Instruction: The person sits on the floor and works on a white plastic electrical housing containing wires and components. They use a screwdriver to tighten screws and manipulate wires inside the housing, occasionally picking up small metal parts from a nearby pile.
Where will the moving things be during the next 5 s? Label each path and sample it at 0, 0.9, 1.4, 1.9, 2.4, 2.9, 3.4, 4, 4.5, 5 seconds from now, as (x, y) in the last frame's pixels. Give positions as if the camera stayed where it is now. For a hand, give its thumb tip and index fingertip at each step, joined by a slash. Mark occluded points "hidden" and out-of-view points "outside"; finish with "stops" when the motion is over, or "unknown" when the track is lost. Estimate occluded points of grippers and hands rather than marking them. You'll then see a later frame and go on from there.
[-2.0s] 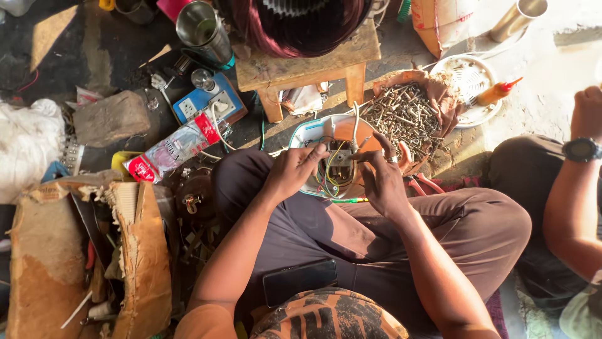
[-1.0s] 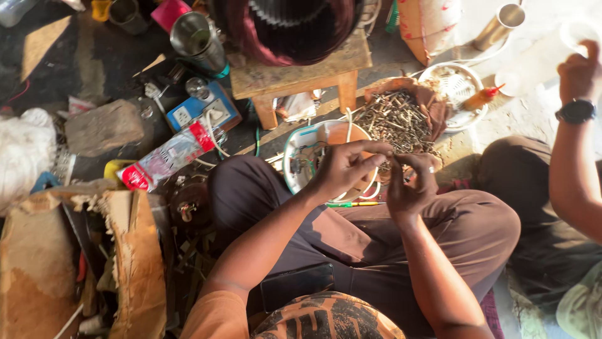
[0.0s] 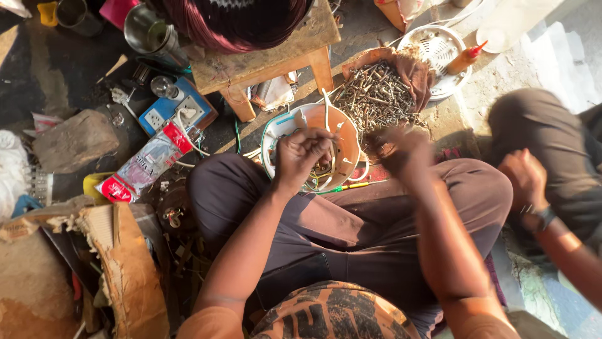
white plastic housing with wires: (310, 148) (310, 148) (310, 148) (310, 148) (336, 169) (332, 164) (332, 164) (354, 187) (350, 185) (350, 181)
small metal screw: (335, 138) (318, 135) (317, 136) hidden hidden hidden hidden hidden hidden hidden
left hand: (326, 141)/(331, 135) (313, 137)/(311, 132) (314, 138)/(308, 135) (300, 104)/(287, 106) (340, 122)/(328, 118) (309, 108)/(305, 111) (304, 115)/(295, 116) (349, 147)/(339, 145) (347, 148)/(338, 146) (351, 145)/(340, 142)
right hand: (381, 141)/(376, 132) (405, 122)/(389, 112) (411, 123)/(396, 105) (397, 124)/(397, 113) (389, 125)/(392, 105) (387, 128)/(390, 107) (389, 126)/(394, 114) (390, 122)/(389, 102) (398, 118)/(391, 102) (401, 122)/(391, 108)

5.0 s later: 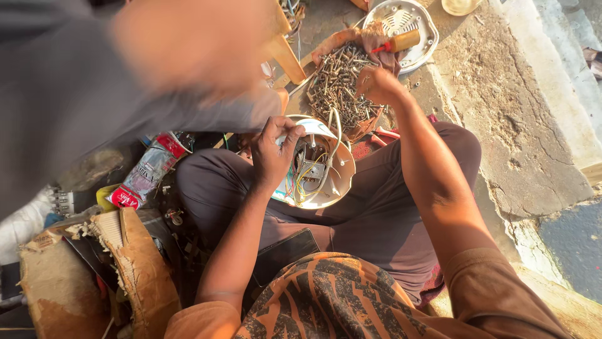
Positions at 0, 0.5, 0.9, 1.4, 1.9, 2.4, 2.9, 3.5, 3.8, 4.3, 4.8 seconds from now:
white plastic housing with wires: (310, 163) (275, 142) stops
left hand: (302, 129)/(292, 127) (274, 90)/(266, 91) (280, 92)/(270, 94) (265, 86)/(255, 89) (249, 88)/(239, 91) (236, 81)/(233, 86) (245, 82)/(237, 84) (124, 112)/(118, 109) (10, 200)/(10, 199) (1, 205)/outside (236, 119)/(227, 113)
right hand: (372, 96)/(360, 83) (376, 86)/(365, 63) (375, 97)/(360, 76) (350, 100)/(328, 85) (357, 92)/(347, 85) (348, 94)/(349, 88) (364, 74)/(364, 68) (335, 95)/(337, 78) (336, 100)/(340, 85) (335, 104)/(337, 91) (354, 105)/(357, 98)

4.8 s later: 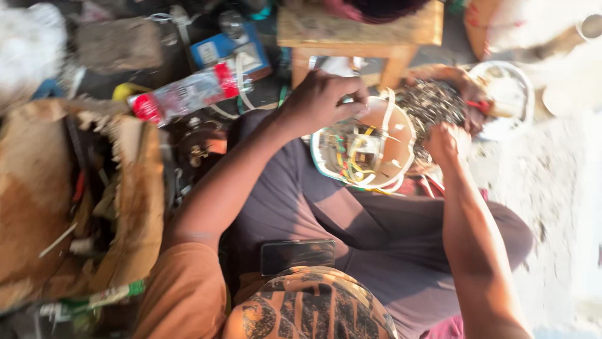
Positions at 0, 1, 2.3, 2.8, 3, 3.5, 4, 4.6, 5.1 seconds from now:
left hand: (366, 110)/(360, 100) (400, 77)/(395, 75) (404, 86)/(400, 84) (405, 86)/(400, 83) (408, 86)/(404, 82) stops
right hand: (427, 146)/(432, 140) (445, 145)/(430, 138) (433, 147)/(433, 131) (455, 148)/(459, 129) (443, 152)/(447, 132) (427, 149)/(423, 137) (438, 111)/(450, 87) (418, 137)/(424, 123) (429, 135)/(424, 125)

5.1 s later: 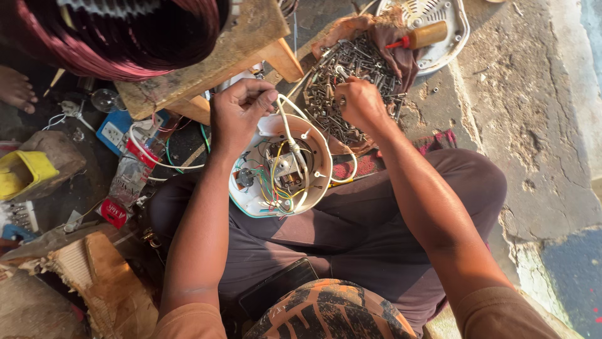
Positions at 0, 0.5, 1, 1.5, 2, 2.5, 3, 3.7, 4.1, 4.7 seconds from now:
small metal screw: (276, 92) (279, 97) hidden hidden hidden hidden (274, 86) (282, 168) hidden hidden
left hand: (275, 93)/(272, 88) (277, 98)/(276, 92) (269, 94)/(269, 86) (275, 87)/(271, 77) (263, 87)/(258, 75) (269, 94)/(268, 81) (271, 91)/(269, 75) (276, 176)/(273, 168) (273, 174)/(268, 167) (272, 178)/(268, 170)
right hand: (348, 106)/(338, 99) (373, 79)/(370, 74) (337, 119)/(325, 66) (341, 114)/(331, 68) (335, 95)/(328, 65) (360, 69)/(357, 61) (362, 65)/(360, 62) (311, 183)/(289, 165) (308, 177)/(295, 159) (289, 180)/(281, 160)

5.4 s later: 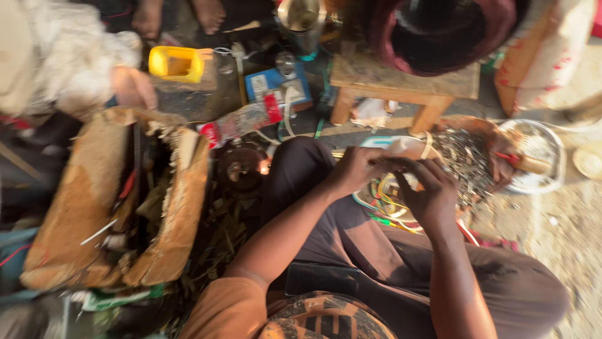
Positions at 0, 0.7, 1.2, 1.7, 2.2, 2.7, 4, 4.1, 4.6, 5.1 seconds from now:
left hand: (395, 169)/(399, 160) (124, 73)/(113, 71) (127, 64)/(101, 70) (400, 147)/(408, 125) (409, 161)/(409, 153) (413, 166)/(415, 158) (408, 160)/(415, 152) (408, 163)/(416, 153) (407, 159)/(415, 149) (411, 165)/(413, 157)
right hand: (399, 174)/(402, 161) (388, 182)/(391, 178) (388, 182)/(392, 178) (397, 173)/(399, 167) (422, 167)/(428, 164) (417, 166)/(420, 163) (416, 166)/(421, 163) (419, 166)/(424, 162) (413, 164)/(418, 163) (415, 162)/(421, 164)

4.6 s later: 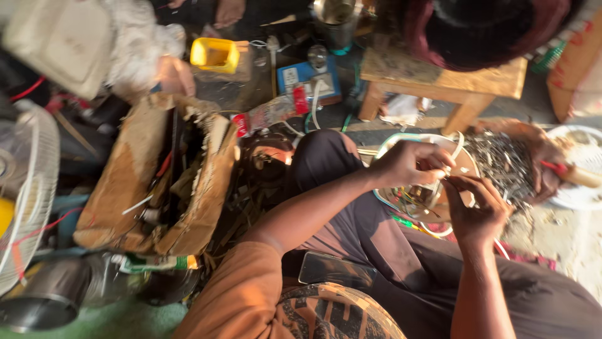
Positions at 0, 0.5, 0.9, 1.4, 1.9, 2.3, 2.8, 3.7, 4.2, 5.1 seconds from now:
gray metal motor frame: hidden hidden hidden hidden hidden outside outside (291, 79) (297, 80) (300, 96)
small metal screw: (446, 176) (447, 178) (447, 178) (448, 177) (443, 183) (440, 181) (414, 162) (312, 95) (317, 96) hidden
left hand: (440, 175)/(450, 165) (444, 181)/(447, 173) (444, 180)/(445, 172) (443, 179)/(442, 171) (284, 27)/(285, 24) outside outside (316, 100)/(276, 68) (320, 103)/(281, 70) (323, 116)/(287, 84)
right hand: (446, 181)/(451, 180) (448, 179)/(454, 182) (449, 180)/(454, 182) (449, 184)/(454, 183) (444, 188)/(449, 184) (440, 188)/(447, 180) (419, 165)/(422, 160) (318, 101)/(329, 84) (321, 99)/(324, 93) (320, 112)/(317, 107)

